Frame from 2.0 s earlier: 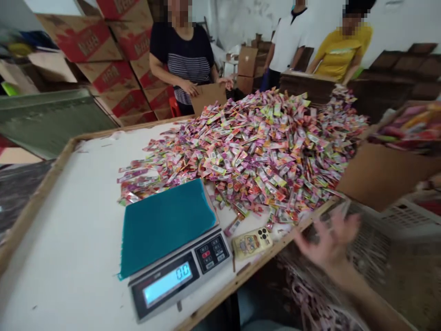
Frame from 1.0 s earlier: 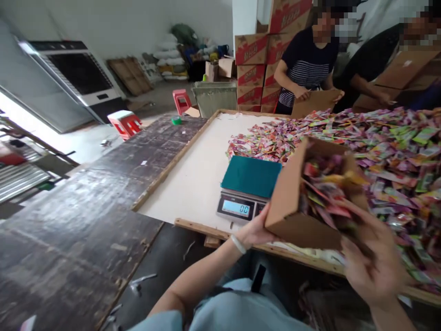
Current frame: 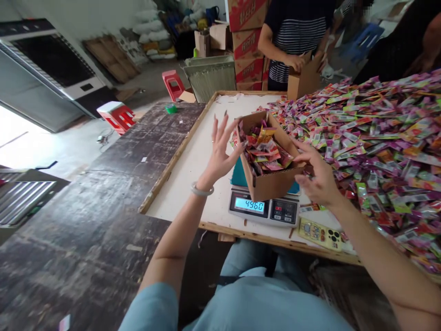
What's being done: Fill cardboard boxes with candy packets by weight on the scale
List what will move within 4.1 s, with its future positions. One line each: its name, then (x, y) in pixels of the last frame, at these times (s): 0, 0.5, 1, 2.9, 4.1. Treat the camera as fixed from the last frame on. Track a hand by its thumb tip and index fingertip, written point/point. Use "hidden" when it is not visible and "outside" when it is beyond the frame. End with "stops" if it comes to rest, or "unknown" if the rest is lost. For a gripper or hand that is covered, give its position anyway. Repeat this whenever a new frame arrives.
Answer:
open cardboard box of candy: (266, 156) (279, 144) (272, 151) stops
handful of pink candy packets: hidden hidden hidden (266, 126) (279, 116)
left hand: (243, 145)/(241, 125) (270, 137)/(263, 128) (239, 111)/(233, 96) (241, 125)/(252, 115) (238, 119)/(249, 109)
right hand: (291, 176)/(292, 165) (314, 134)/(309, 135) (333, 154)/(338, 140) (273, 117)/(263, 120) (268, 126)/(258, 109)

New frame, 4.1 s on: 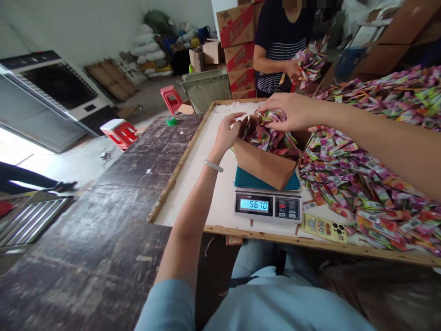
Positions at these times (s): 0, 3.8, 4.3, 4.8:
left hand: (236, 125)/(246, 115) (236, 125)/(244, 116) (236, 126)/(244, 117) (222, 138)/(230, 138)

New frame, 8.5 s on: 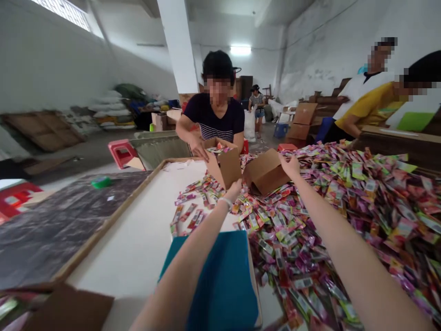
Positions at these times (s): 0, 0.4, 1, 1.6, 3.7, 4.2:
open cardboard box of candy: (266, 172) (269, 168) (203, 311) outside stops
bunch of purple candy packets: hidden hidden hidden hidden (198, 227) (260, 208)
right hand: (281, 154)/(286, 158) (286, 158)/(288, 165) outside outside/(293, 296) (196, 246)/(201, 217) (209, 174)/(234, 177)

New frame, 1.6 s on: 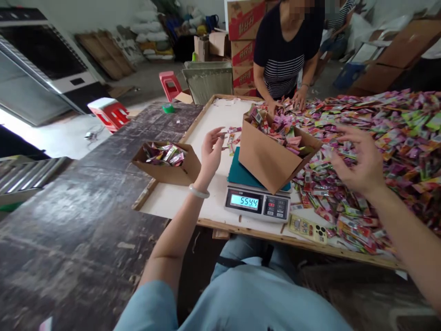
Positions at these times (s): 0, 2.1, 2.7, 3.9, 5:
bunch of purple candy packets: hidden (265, 125) (326, 103) (296, 112) (343, 82)
left hand: (224, 136)/(222, 130) (248, 127)/(255, 111) (251, 125)/(263, 116) (248, 120)/(259, 113) (251, 120)/(262, 114)
right hand: (327, 156)/(334, 142) (263, 135)/(266, 121) (297, 73)/(314, 78) (270, 78)/(290, 89) (352, 15)/(362, 40)

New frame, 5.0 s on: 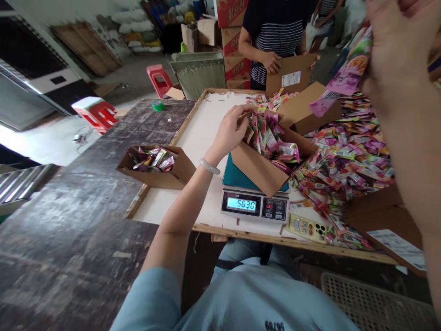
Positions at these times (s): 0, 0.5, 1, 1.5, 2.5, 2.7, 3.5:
open cardboard box of candy: (270, 153) (270, 153) (270, 153) (270, 153) (266, 159) (241, 201) (161, 198)
left hand: (243, 120)/(256, 112) (240, 120)/(252, 110) (237, 118)/(247, 108) (238, 119)/(247, 110) (227, 175)/(220, 170) (205, 200)/(212, 189) (141, 219)/(149, 209)
right hand: outside/(370, 20) (324, 90)/(341, 96) unknown

